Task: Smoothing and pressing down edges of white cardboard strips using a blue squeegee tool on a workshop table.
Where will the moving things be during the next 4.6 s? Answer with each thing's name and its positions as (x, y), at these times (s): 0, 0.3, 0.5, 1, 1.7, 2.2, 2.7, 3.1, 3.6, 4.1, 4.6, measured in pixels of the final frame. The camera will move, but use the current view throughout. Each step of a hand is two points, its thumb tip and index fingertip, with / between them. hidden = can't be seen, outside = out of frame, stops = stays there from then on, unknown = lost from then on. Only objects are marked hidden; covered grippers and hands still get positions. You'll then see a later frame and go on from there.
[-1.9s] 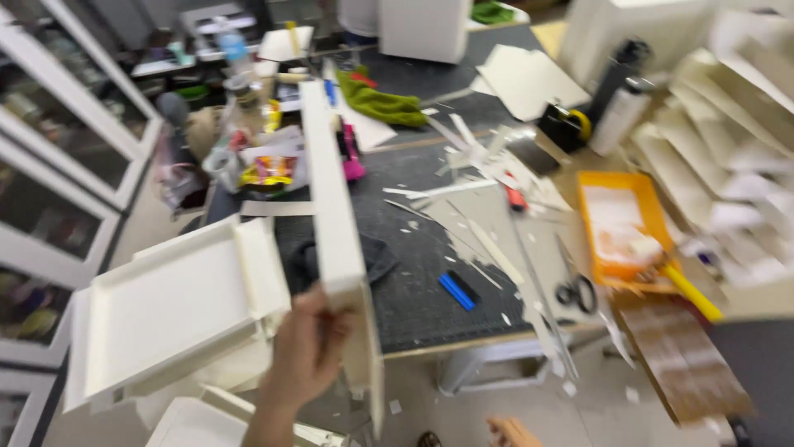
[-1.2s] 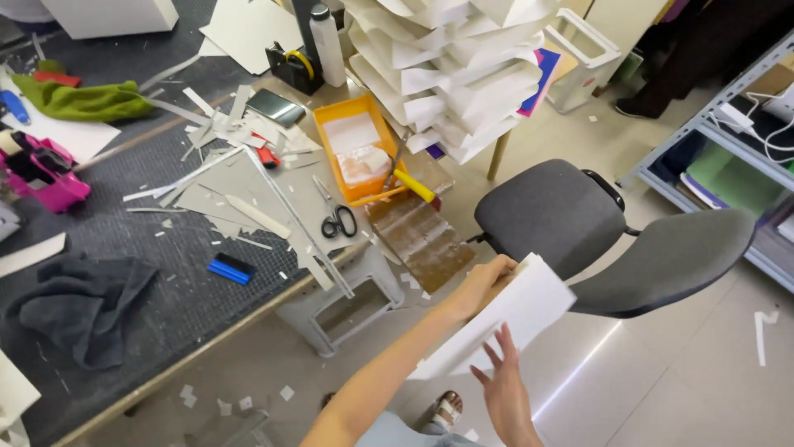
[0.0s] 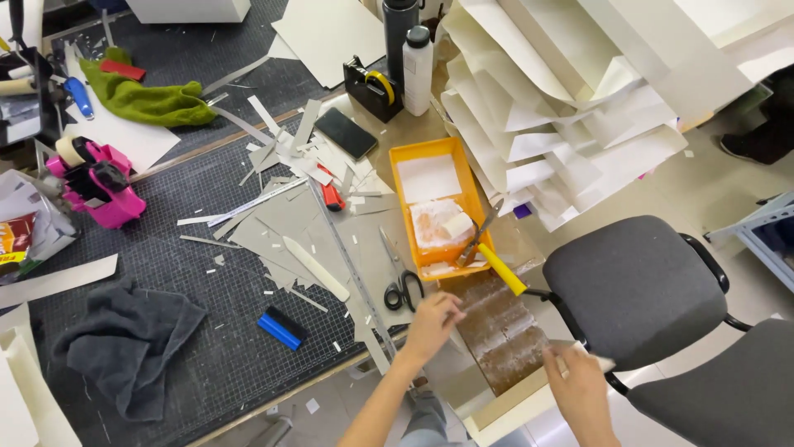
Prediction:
white cardboard box lid: (527, 404) (524, 407) (524, 407) (524, 407) (524, 407) (524, 407) (520, 390) (517, 379) (515, 378) (499, 371) (499, 363)
paint roller with yellow handle: (488, 255) (487, 252) (482, 243) (442, 207) (443, 207) (437, 210) (466, 223) (495, 225) (599, 352) (511, 411) (569, 379)
left hand: (464, 317)/(462, 314) (444, 280)/(438, 275) (454, 284)/(445, 283) (456, 283)/(447, 283) (439, 345)/(445, 342) (376, 353)/(377, 368) unknown
right hand: (545, 355)/(548, 353) (494, 274)/(482, 246) (481, 259)/(481, 237) (443, 223)/(443, 208) (454, 220)/(445, 212) (451, 221)/(441, 226) (476, 220)/(478, 227) (513, 246)/(521, 253) (636, 360)/(611, 359) (552, 414)/(529, 413) (613, 388)/(586, 389)

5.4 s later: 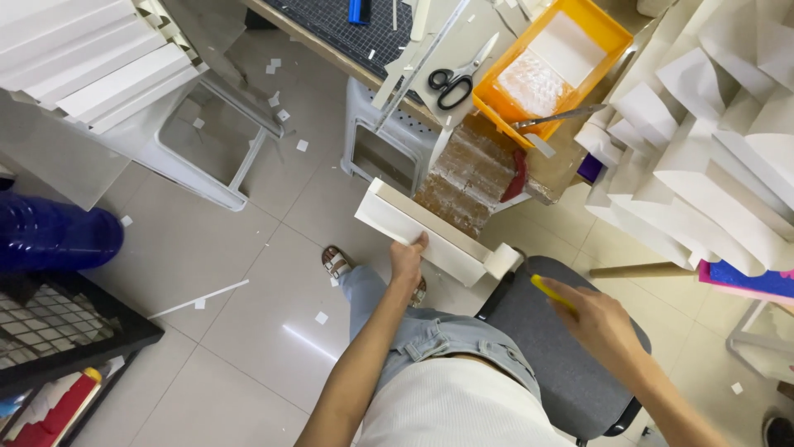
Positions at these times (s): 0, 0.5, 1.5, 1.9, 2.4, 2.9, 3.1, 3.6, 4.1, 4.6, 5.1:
white cardboard box lid: (424, 232) (426, 237) (382, 229) (418, 223) (427, 233) stops
paint roller with yellow handle: (538, 282) (399, 190) (379, 115) (490, 204) (524, 241) (438, 220) (440, 221) (437, 223) (522, 274) (513, 268) (447, 221)
left hand: (432, 229)/(417, 225) (438, 232)/(425, 226) (450, 297)/(450, 299) (423, 241)/(422, 229) (436, 231)/(418, 225) (438, 238)/(428, 237) stops
right hand: (557, 302)/(544, 284) (415, 205)/(404, 192) (377, 165)/(381, 155) (470, 249)/(477, 233) (531, 271)/(529, 249) (453, 236)/(441, 220) (450, 232)/(441, 220) (440, 231)/(430, 218) (536, 288)/(524, 273) (528, 289)/(515, 270) (462, 237)/(450, 217)

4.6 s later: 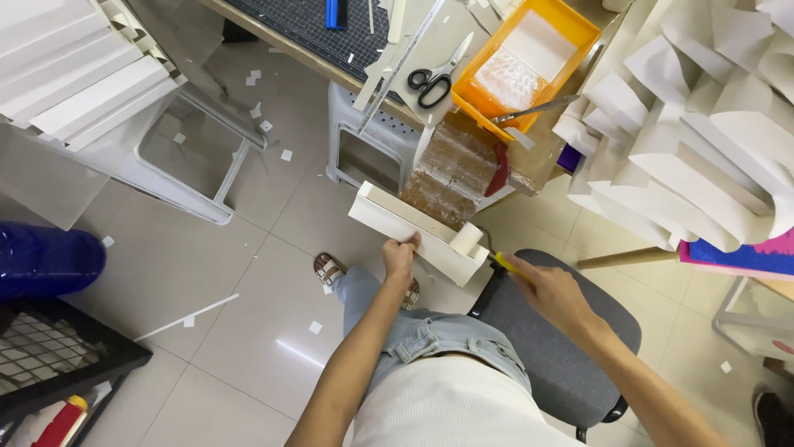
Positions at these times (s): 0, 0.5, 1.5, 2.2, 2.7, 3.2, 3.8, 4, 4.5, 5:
white cardboard box lid: (418, 232) (418, 235) (417, 237) hidden hidden (418, 234) (436, 235) (426, 231) (421, 223) (426, 222)
paint roller with yellow handle: (500, 258) (434, 216) (522, 124) (506, 133) stops
blue squeegee: (335, 14) (335, 14) (335, 14) outside (399, 92) (417, 262) (425, 258) (427, 260) (431, 255) (435, 250)
right hand: (516, 277)/(502, 259) (449, 230)/(436, 212) (521, 139)/(531, 121) (330, 15)/outside (394, 119)/(421, 99) (421, 249)/(411, 244) (424, 242)/(421, 246) (421, 241)/(421, 249) (415, 230)/(412, 243) (409, 209)/(408, 237)

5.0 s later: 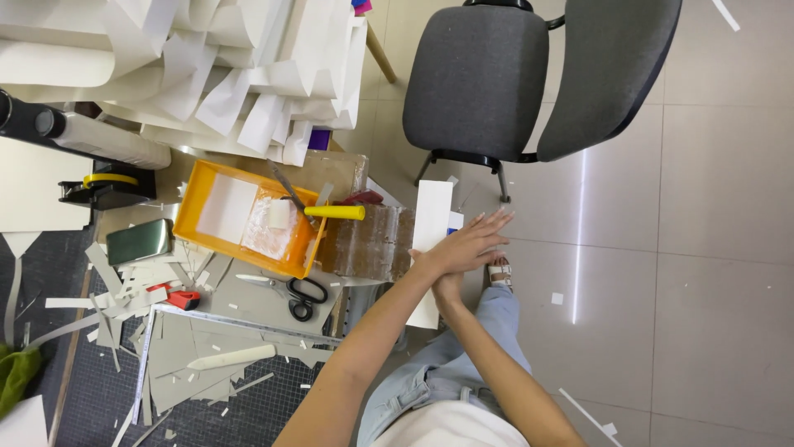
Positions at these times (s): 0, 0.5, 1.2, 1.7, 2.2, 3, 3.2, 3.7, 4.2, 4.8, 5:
white cardboard box lid: (431, 253) (436, 258) (436, 255) (435, 256) (433, 259) (431, 254) (432, 254) (434, 218) (432, 213) (435, 220) (434, 222)
blue squeegee: (452, 232) (460, 304) (445, 281) (455, 177) (464, 177) (430, 209) (422, 264) (429, 200) (413, 280) (415, 298) (422, 267)
left hand: (506, 257)/(508, 247) (495, 261)/(492, 248) (438, 252)/(441, 223) (436, 253)/(440, 223) (437, 254)/(441, 226) (424, 253)/(425, 225) (426, 273)/(428, 248) (443, 296)/(431, 262) (440, 288)/(406, 255) stops
right hand: (421, 272)/(447, 261) (441, 306)/(459, 297) (444, 283)/(442, 276) (457, 183)/(459, 181) (459, 176)/(459, 182) (455, 220)/(439, 208) (449, 263)/(437, 246) (453, 203)/(444, 185) (451, 266)/(433, 257) (454, 280)/(431, 272) (457, 266)/(438, 254)

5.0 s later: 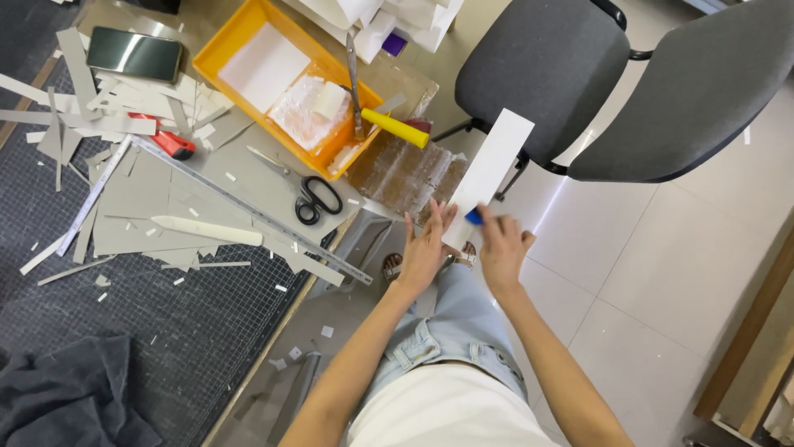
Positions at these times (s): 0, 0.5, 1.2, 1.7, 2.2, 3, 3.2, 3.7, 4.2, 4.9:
blue squeegee: (475, 216) (450, 240) (476, 179) (441, 235) (450, 226) (474, 204) (455, 221) (476, 192) (474, 190) (499, 195)
left hand: (460, 249)/(443, 202) (459, 249)/(441, 202) (455, 251)/(436, 204) (451, 243)/(423, 201) (451, 246)/(420, 201) (458, 249)/(420, 200) (455, 249)/(422, 200) (459, 249)/(426, 199) (455, 251)/(424, 202) (449, 253)/(433, 203)
right hand: (484, 231)/(473, 212) (473, 237)/(459, 222) (477, 171)/(468, 169) (447, 230)/(441, 230) (471, 227)/(465, 205) (480, 219)/(474, 196) (476, 225)/(464, 202) (491, 207)/(482, 181) (489, 204)/(479, 182) (505, 169)/(501, 173)

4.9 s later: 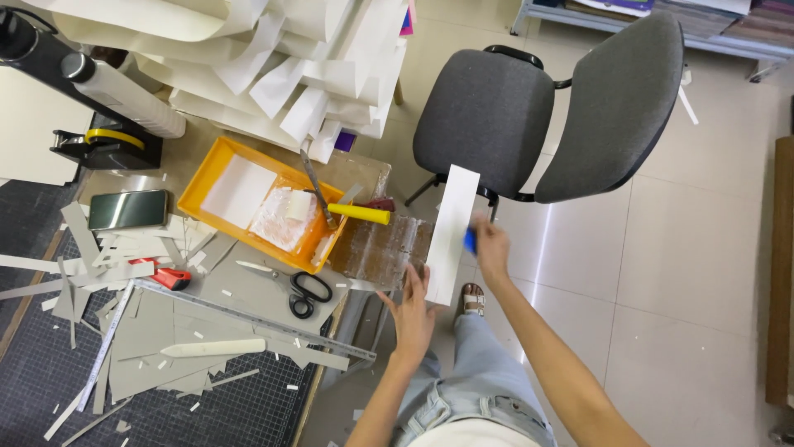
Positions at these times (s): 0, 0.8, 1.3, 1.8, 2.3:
white cardboard box lid: (450, 236) (435, 292) stops
blue squeegee: (471, 240) (441, 305) (459, 231) (458, 231) (448, 259)
left hand: (443, 305)/(413, 265) (460, 236)/(462, 226) (444, 223)/(461, 223) (442, 221)/(461, 222) (444, 225)/(456, 227)
right hand: (469, 217)/(468, 220) (447, 311)/(450, 295) (460, 246)/(461, 237) (459, 236)/(459, 234) (455, 254)/(457, 252)

